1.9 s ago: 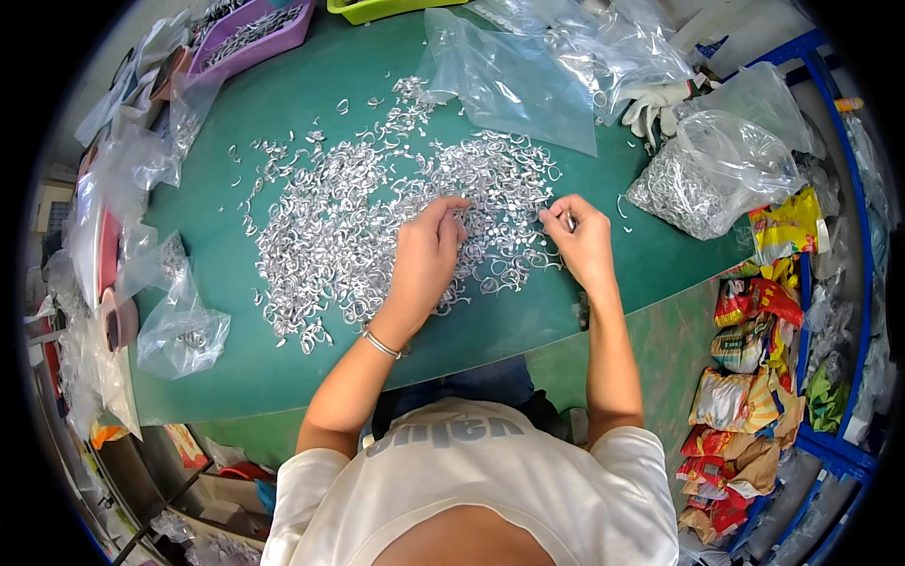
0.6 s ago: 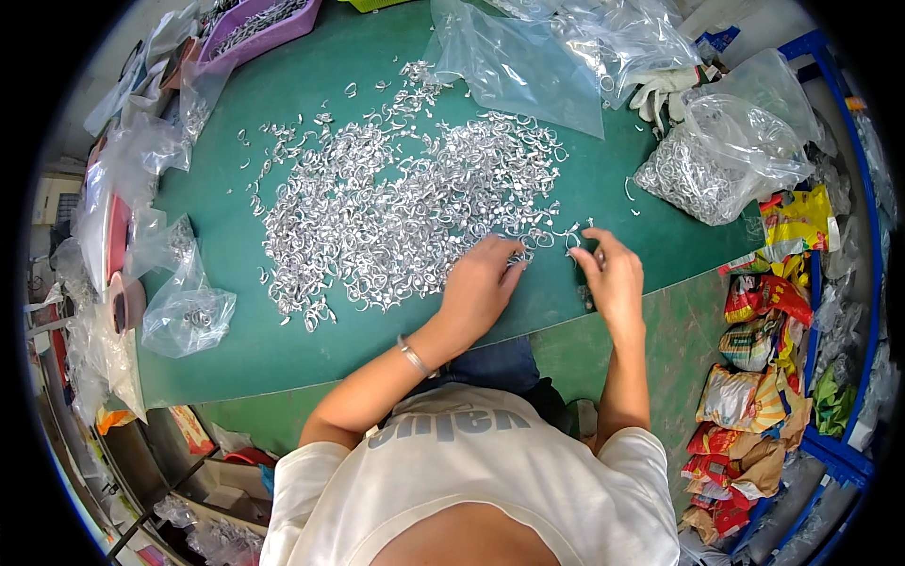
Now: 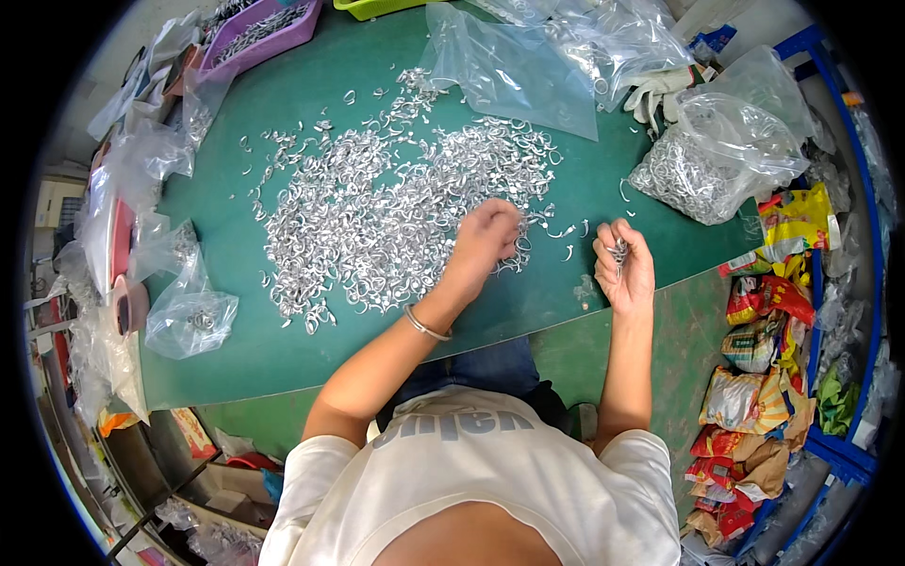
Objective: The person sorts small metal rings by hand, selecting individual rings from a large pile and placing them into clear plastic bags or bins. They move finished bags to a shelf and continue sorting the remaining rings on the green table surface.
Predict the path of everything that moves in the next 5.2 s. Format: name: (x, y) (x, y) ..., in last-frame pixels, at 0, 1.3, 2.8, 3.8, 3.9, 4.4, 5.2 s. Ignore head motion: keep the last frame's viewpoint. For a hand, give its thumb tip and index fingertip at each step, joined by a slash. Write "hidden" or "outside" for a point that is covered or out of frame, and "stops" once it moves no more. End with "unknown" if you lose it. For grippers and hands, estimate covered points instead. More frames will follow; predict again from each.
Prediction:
pile of small silver metal rings: (396, 207) (396, 207) (378, 206) (387, 190) (394, 185) (389, 173) (374, 175)
first handful of silver metal rings: (618, 252) (488, 282) hidden hidden hidden hidden hidden
left hand: (513, 214)/(516, 219) (464, 244)/(504, 243) (198, 305)/(198, 300) (338, 298)/(322, 266) (334, 277)/(323, 251) (317, 224)/(307, 204) (338, 267)/(339, 242)
right hand: (621, 224)/(617, 238) (473, 279)/(469, 273) (383, 329)/(359, 302) (405, 282)/(387, 256) (412, 252)/(397, 227) (374, 235)/(357, 201) (423, 198)/(424, 170)

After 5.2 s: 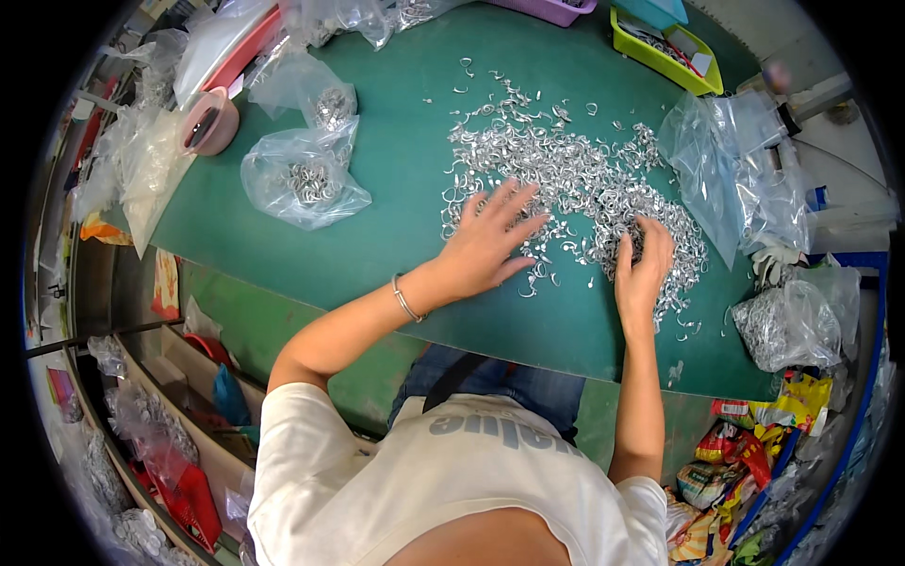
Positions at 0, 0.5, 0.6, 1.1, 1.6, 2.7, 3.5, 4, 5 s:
second handful of silver metal rings: hidden hidden hidden hidden hidden hidden hidden (492, 290) (490, 272)
left hand: (516, 242)/(539, 223) (486, 236)/(506, 229) (478, 205)/(492, 194) (473, 208)/(484, 173) (453, 218)/(462, 201) (492, 286)/(500, 262) (520, 299)/(520, 282) (495, 285)/(493, 288) (486, 259)/(495, 266)
right hand: (619, 237)/(635, 217) (569, 246)/(572, 230) (586, 242)/(590, 234) (536, 240)/(536, 222) (581, 234)/(584, 232) (591, 239)/(589, 238) (591, 280)/(591, 268) (569, 275)/(574, 273) (570, 254)/(562, 256)

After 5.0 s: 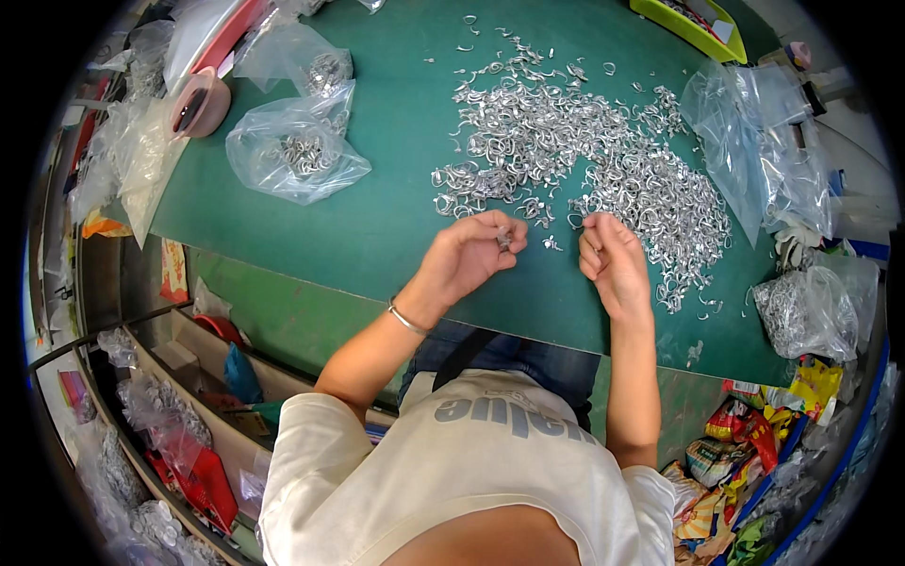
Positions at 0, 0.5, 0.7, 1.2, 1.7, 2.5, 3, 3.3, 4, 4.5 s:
second handful of silver metal rings: (503, 242) (497, 253) (494, 254) (485, 258) (496, 266) (510, 273) (486, 276) (473, 264) (447, 238) hidden
left hand: (499, 228)/(509, 236) (502, 237)/(508, 232) (502, 246)/(505, 228) (487, 247)/(506, 217) (496, 241)/(527, 223) (516, 228)/(550, 231) (489, 248)/(505, 241) (489, 234)/(487, 214) (454, 216)/(459, 220) (438, 221)/(441, 233)
right hand: (590, 223)/(581, 226) (594, 220)/(592, 222) (599, 214)/(597, 212) (576, 227)/(572, 196) (579, 227)/(563, 225) (538, 279)/(517, 257) (571, 206)/(573, 197) (576, 213)/(579, 215) (516, 206)/(519, 185) (496, 217)/(499, 188)

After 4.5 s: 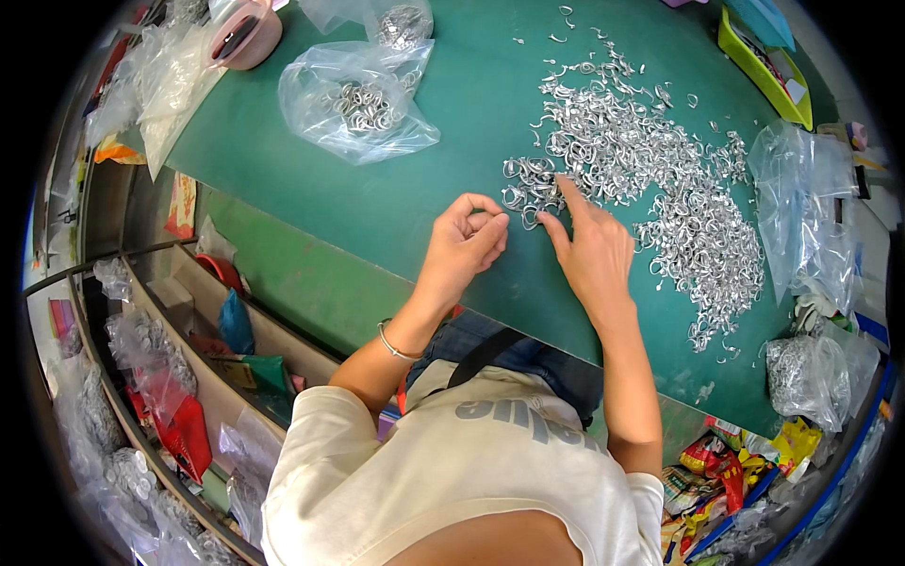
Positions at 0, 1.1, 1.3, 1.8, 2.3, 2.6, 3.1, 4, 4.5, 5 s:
left hand: (502, 214)/(502, 227) (524, 180)/(523, 166) (382, 9)/(372, 2) outside (513, 157)/(511, 132) (519, 211)/(520, 189) (534, 213)/(539, 200) (520, 226)/(515, 210) (471, 190)/(467, 209) (509, 200)/(498, 185)
right hand: (558, 222)/(569, 193) (583, 221)/(588, 211) (592, 227)/(596, 222) (596, 236)/(596, 232) (559, 226)/(568, 202) (623, 237)/(625, 226) (597, 210)/(597, 209) (590, 214)/(589, 212) (590, 204)/(592, 206) (567, 213)/(571, 205)

